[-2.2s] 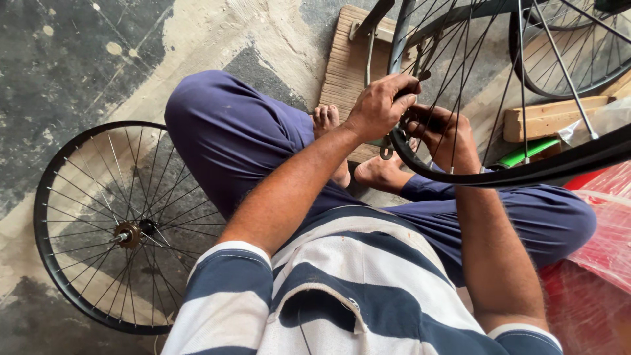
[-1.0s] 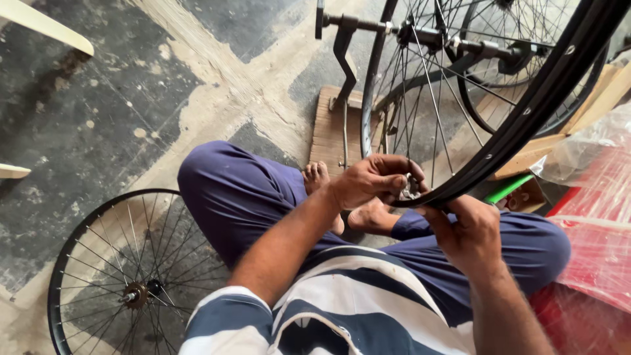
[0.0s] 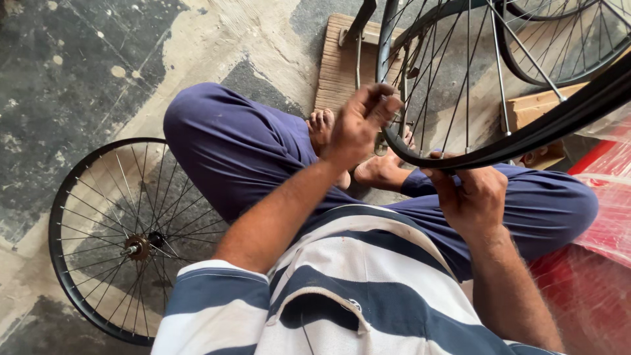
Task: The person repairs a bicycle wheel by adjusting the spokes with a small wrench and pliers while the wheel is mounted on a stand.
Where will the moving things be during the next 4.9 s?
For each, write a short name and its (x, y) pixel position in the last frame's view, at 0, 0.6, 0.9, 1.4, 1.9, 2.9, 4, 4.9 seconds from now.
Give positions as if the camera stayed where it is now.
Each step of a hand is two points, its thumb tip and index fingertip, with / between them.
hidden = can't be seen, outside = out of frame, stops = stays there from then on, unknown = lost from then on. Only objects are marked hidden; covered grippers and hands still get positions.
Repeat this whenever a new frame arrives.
black spoked bicycle wheel: (493, 64) (486, 64) (487, 64) (491, 64) outside outside (493, 77) outside
small round metal spoke wrench: (408, 139) (405, 137) (407, 139) (409, 140) (401, 144) (403, 138) (404, 127) (393, 137)
left hand: (391, 103)/(396, 92) (406, 127)/(409, 121) (408, 131)/(407, 127) (413, 125)/(410, 125) (403, 130)/(395, 132) (405, 139)/(416, 129) (398, 116)/(400, 111) (399, 135)/(388, 124)
right hand: (432, 165)/(435, 156) (439, 163)/(449, 152) (437, 163)/(449, 152) (432, 166)/(444, 154) (433, 175)/(436, 167) (430, 167)/(435, 158) (406, 134)/(405, 124) (418, 146)/(418, 135)

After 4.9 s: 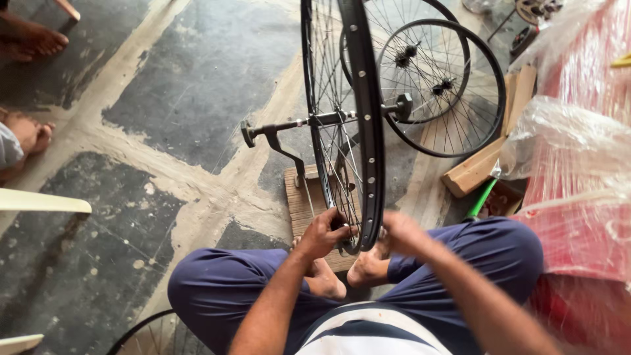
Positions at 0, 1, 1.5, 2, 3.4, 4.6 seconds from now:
black spoked bicycle wheel: (345, 118) (362, 144) (370, 168) (359, 141) (353, 177) (371, 187)
small round metal spoke wrench: (352, 233) (347, 228) (344, 225) (345, 231) (354, 206) (367, 243)
left hand: (354, 229)/(344, 224) (346, 234)/(348, 223) (350, 230)/(347, 216) (357, 230)/(343, 220) (371, 255)/(352, 234) (335, 263)/(334, 250)
right hand: (377, 231)/(372, 222) (363, 252)/(358, 241) (372, 254)/(370, 244) (363, 258)/(359, 248) (352, 214)/(352, 197) (358, 232)/(358, 235)

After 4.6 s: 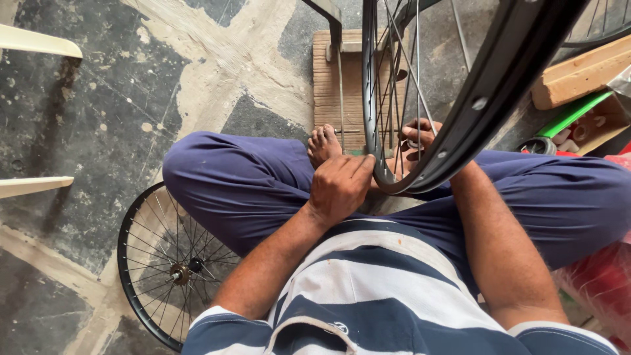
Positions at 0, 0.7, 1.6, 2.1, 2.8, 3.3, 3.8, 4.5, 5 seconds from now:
black spoked bicycle wheel: (454, 79) (457, 63) (486, 29) outside outside outside outside outside outside
small round metal spoke wrench: (412, 144) (427, 109) (404, 129) hidden hidden (395, 154) (379, 129) (381, 127) (385, 138)
left hand: (370, 170)/(373, 155) (369, 149)/(369, 128) (401, 114)/(385, 71) (397, 118)/(389, 85) (394, 123)/(383, 88) (397, 122)/(383, 91) (380, 103)/(386, 100) (386, 103)/(390, 102) (389, 142)/(393, 134)
right hand: (406, 130)/(403, 131) (426, 108)/(427, 101) (409, 132)/(408, 124) (374, 133)/(393, 102) (379, 145)/(392, 136) (395, 155)/(387, 133) (385, 143)/(377, 127) (381, 137)/(386, 123) (394, 173)/(392, 162)

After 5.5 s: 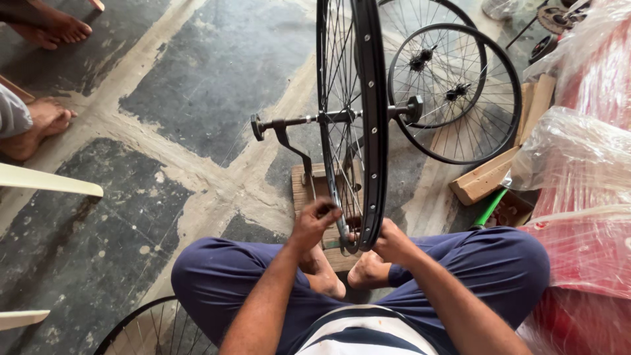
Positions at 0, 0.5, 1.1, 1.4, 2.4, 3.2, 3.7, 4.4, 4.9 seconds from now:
black spoked bicycle wheel: (352, 118) (393, 158) (385, 164) (390, 166) (381, 121) (370, 122) (362, 126) (377, 173) (357, 132)
small round metal spoke wrench: (353, 236) (363, 226) (365, 212) (358, 215) (353, 224) (351, 227) (356, 237) (351, 228) (347, 238)
left hand: (342, 211)/(340, 210) (346, 202)/(349, 198) (350, 205)/(350, 199) (349, 207)/(350, 201) (347, 211)/(347, 205) (361, 227)/(349, 219) (348, 237)/(362, 227) (355, 229)/(350, 219) (346, 243)/(352, 228)
right hand: (354, 234)/(352, 224) (365, 233)/(361, 221) (376, 210)/(370, 201) (361, 215)/(360, 211) (357, 224)/(354, 219) (360, 252)/(363, 234) (373, 256)/(370, 245) (376, 254)/(374, 251) (367, 254)/(363, 244)

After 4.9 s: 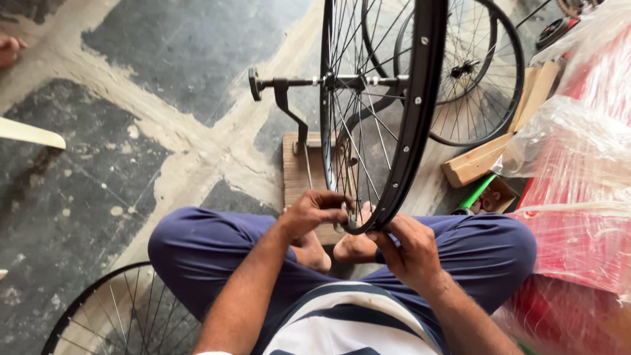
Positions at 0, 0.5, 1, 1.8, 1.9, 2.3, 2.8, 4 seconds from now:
black spoked bicycle wheel: (380, 97) (377, 91) (371, 86) (363, 87) (361, 98) (381, 154) (393, 157) (389, 160)
small round metal spoke wrench: (347, 211) (344, 197) (350, 213) (369, 190) (371, 187) (378, 179) (374, 190) (350, 209)
left hand: (346, 216)/(353, 202) (359, 200)/(345, 195) (354, 218)/(360, 209) (376, 216)/(362, 206) (377, 219)/(363, 210) (342, 235)/(340, 220) (344, 233)/(341, 217) (336, 236)/(336, 221)
right hand: (374, 231)/(372, 220) (368, 235)/(365, 224) (386, 234)/(384, 229) (352, 196)/(349, 185) (367, 188)/(363, 180) (385, 167)/(379, 163) (372, 177)/(366, 178) (347, 206)/(346, 208)

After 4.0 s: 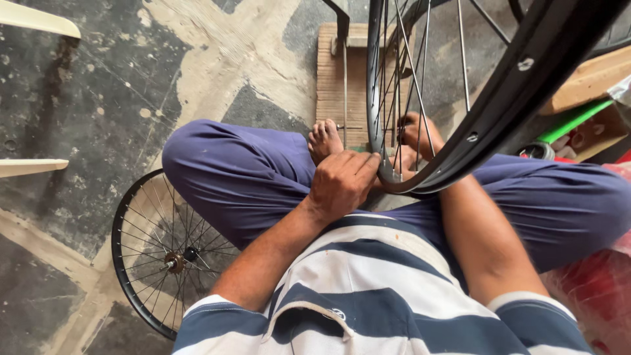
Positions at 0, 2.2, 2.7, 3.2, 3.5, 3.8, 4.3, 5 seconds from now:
black spoked bicycle wheel: (468, 79) outside stops
red slip-joint pliers with dark grips: hidden hidden (318, 23) (365, 47) (338, 40) (348, 56) (345, 60) (362, 35)
pliers with pinkish-red handles: hidden hidden hidden hidden outside (571, 144) (482, 163) (465, 161)

